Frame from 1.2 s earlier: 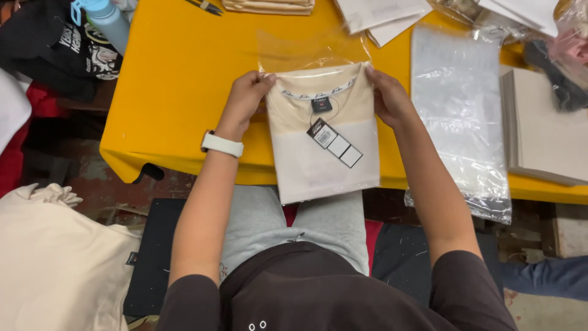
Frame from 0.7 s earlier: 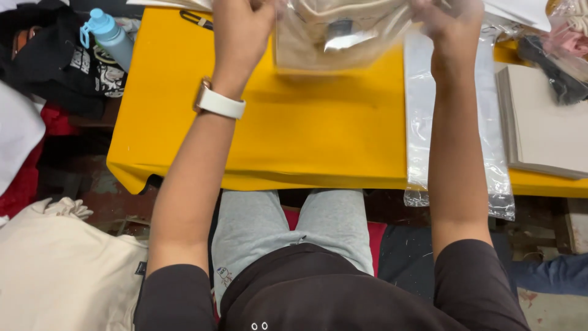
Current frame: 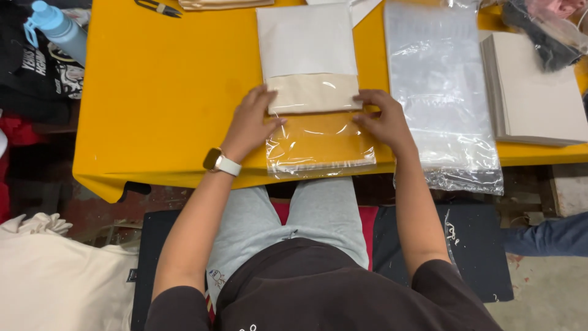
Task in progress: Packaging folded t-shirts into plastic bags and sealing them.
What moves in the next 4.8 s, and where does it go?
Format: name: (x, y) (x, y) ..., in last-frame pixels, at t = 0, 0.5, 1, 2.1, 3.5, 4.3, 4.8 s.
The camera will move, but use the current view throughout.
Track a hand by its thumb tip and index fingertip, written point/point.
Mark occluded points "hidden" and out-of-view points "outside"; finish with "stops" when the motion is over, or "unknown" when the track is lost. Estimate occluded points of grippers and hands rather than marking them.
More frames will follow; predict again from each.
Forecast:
folded cream t-shirt in clear plastic bag: (308, 60) (304, 51) (300, 60) (296, 73) (303, 85) stops
left hand: (282, 121)/(274, 93) (279, 93)/(275, 70) (291, 120)/(295, 88) (291, 124)/(292, 93) (276, 199)/(291, 144) (261, 117)/(267, 123) (255, 113)/(259, 119)
right hand: (354, 117)/(356, 99) (333, 109)/(333, 103) (278, 163)/(273, 160) (268, 169)/(265, 170) (359, 159)/(346, 140) (369, 104)/(359, 112) (362, 101)/(354, 112)

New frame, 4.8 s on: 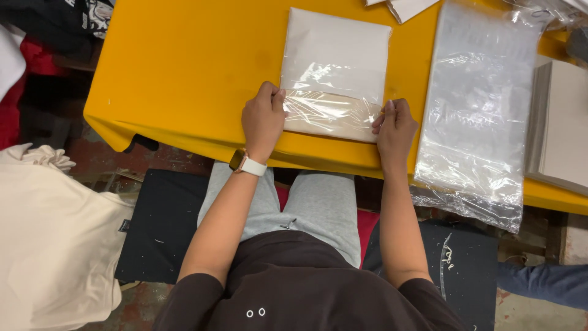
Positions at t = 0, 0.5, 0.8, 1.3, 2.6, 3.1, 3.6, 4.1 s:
folded cream t-shirt in clear plastic bag: (334, 75) (337, 72) (341, 71) (329, 86) (328, 86) (325, 91) stops
left hand: (279, 91)/(281, 98) (279, 80)/(266, 61) (332, 89)/(328, 56) (325, 111)/(329, 50) (311, 99)/(306, 73) (305, 104)/(295, 77) (304, 105)/(293, 76) (325, 72)/(313, 39)
right hand: (392, 103)/(382, 112) (381, 102)/(376, 112) (385, 102)/(380, 113) (364, 62)/(360, 34) (365, 132)/(372, 122) (371, 114)/(378, 114) (408, 107)/(411, 105) (342, 74)/(350, 45)

